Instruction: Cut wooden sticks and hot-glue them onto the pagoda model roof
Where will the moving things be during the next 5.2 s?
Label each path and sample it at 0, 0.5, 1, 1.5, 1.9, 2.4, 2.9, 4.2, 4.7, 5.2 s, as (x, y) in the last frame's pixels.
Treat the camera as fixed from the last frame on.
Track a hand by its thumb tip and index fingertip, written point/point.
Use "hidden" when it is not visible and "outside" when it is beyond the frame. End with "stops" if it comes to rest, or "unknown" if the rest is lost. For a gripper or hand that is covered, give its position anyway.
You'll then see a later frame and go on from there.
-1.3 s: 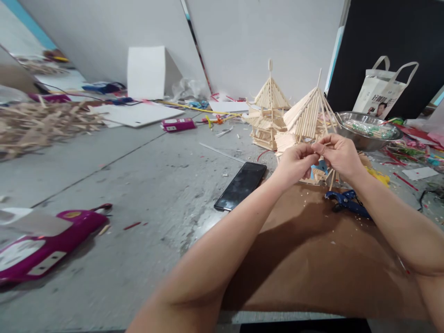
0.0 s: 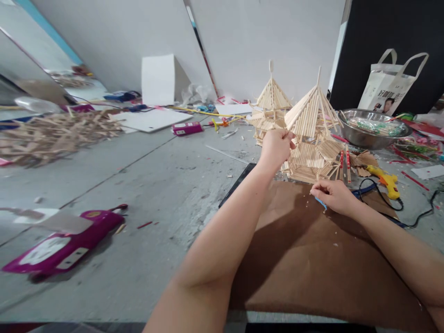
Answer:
short wooden stick: hidden hidden hidden hidden hidden hidden hidden (340, 161) (341, 163) (293, 142)
left hand: (290, 135)/(295, 141) (291, 133)/(296, 138) (285, 134)/(286, 144) (332, 183)/(332, 189) (331, 191)/(329, 195) (317, 195)/(314, 194) (319, 192)/(316, 193) (334, 159)/(333, 165) (342, 167)/(339, 173) (289, 135)/(291, 140)
right hand: (312, 192)/(313, 197) (312, 193)/(312, 198) (314, 201)/(316, 203) (360, 165)/(359, 167) (349, 173)/(347, 176) (349, 171)/(353, 176) (352, 177)/(353, 178) (345, 158)/(345, 158) (344, 159)/(344, 158) (333, 167)/(334, 168)

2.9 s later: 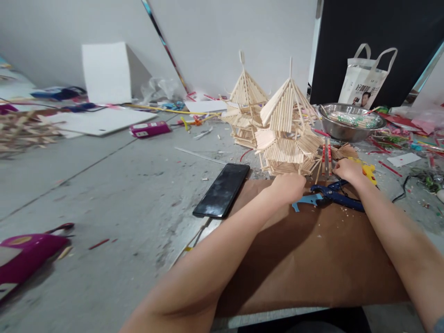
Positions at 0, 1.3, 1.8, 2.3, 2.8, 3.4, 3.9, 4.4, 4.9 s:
short wooden stick: hidden (317, 155) (318, 157) (269, 139) (271, 138) (271, 137) (317, 149) (322, 160) (332, 175)
left hand: (301, 187)/(299, 189) (312, 154)/(311, 160) (319, 161)/(317, 167) (265, 132)/(267, 136) (267, 131)/(270, 136) (265, 129)/(270, 135) (310, 151)/(310, 163) (321, 165)/(316, 174) (332, 178)/(327, 187)
right hand: (334, 170)/(335, 171) (321, 152)/(322, 152) (320, 153)/(321, 152) (311, 162)/(313, 163) (309, 164)/(310, 166) (309, 165)/(310, 166) (322, 151)/(321, 142) (325, 157)/(323, 160) (342, 196)/(345, 195)

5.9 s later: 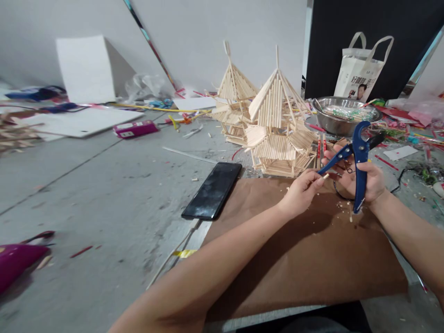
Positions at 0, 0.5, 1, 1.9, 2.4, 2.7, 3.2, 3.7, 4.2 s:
dark blue cutting pliers: (358, 154) (336, 170) (330, 176) stops
short wooden stick: (325, 177) (314, 167) (317, 174) (317, 175) (316, 175) (316, 175) (314, 175) (313, 174) (319, 177)
left hand: (323, 180)/(322, 189) (310, 169)/(310, 177) (317, 176)/(314, 187) (317, 178)/(314, 188) (317, 177)/(312, 189) (317, 178)/(312, 189) (316, 178)/(313, 189) (312, 180)/(315, 186) (317, 179)/(318, 188)
right hand: (353, 165)/(339, 158) (333, 178)/(331, 164) (326, 187)/(326, 172) (326, 186)/(324, 173) (324, 187)/(324, 176) (324, 187)/(325, 179) (328, 186)/(327, 178) (330, 187)/(325, 171) (333, 190)/(322, 174)

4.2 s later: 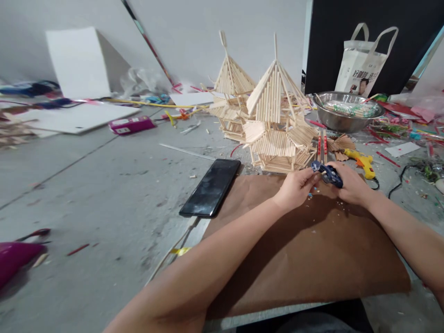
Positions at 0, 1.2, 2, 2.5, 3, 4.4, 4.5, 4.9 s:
left hand: (318, 176)/(319, 185) (314, 178)/(315, 177) (313, 177)/(314, 187) (312, 178)/(312, 189) (311, 178)/(309, 188) (312, 175)/(318, 173) stops

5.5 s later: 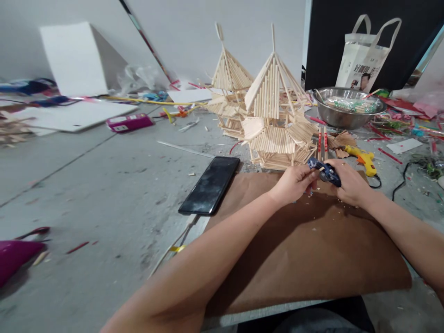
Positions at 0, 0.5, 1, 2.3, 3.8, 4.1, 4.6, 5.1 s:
dark blue cutting pliers: (327, 172) (326, 172) (326, 172) (327, 171) (321, 181) (321, 180) (333, 167) (330, 167)
short wooden stick: (319, 170) (315, 171) (315, 172) (252, 116) (255, 119) (252, 119) (312, 153) (315, 164)
left hand: (318, 173)/(314, 188) (320, 173)/(313, 187) (322, 175)/(313, 189) (251, 115)/(251, 123) (252, 115)/(258, 120) (251, 116)/(252, 124) (311, 159)/(312, 160) (314, 170)/(315, 175)
right hand: (334, 185)/(321, 168) (334, 186)/(324, 169) (333, 186)/(324, 171) (331, 178)/(329, 166) (330, 186)/(323, 175) (329, 186)/(323, 173) (332, 178)/(328, 160) (330, 177)/(328, 160)

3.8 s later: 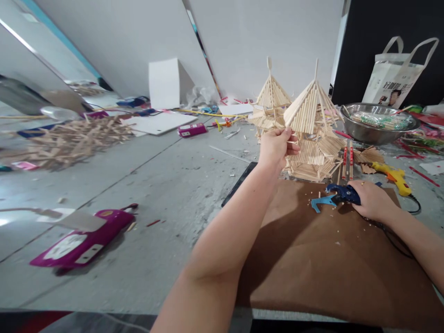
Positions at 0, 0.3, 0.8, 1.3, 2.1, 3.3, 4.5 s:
dark blue cutting pliers: (345, 193) (345, 193) (359, 181) (357, 181) (356, 184) (355, 184) (351, 184)
short wooden stick: (292, 132) (290, 133) (341, 166) (343, 176) (341, 179) (341, 179) (336, 182)
left hand: (290, 129)/(294, 134) (290, 130)/(290, 136) (341, 171)/(341, 172) (342, 182)/(342, 186) (340, 182)/(336, 189) (342, 183)/(334, 190) (338, 185)/(338, 190)
right hand: (354, 199)/(347, 187) (354, 199)/(348, 186) (358, 191)/(355, 174) (356, 191)/(355, 174) (356, 194)/(352, 178) (354, 195)/(352, 179) (352, 195)/(353, 186)

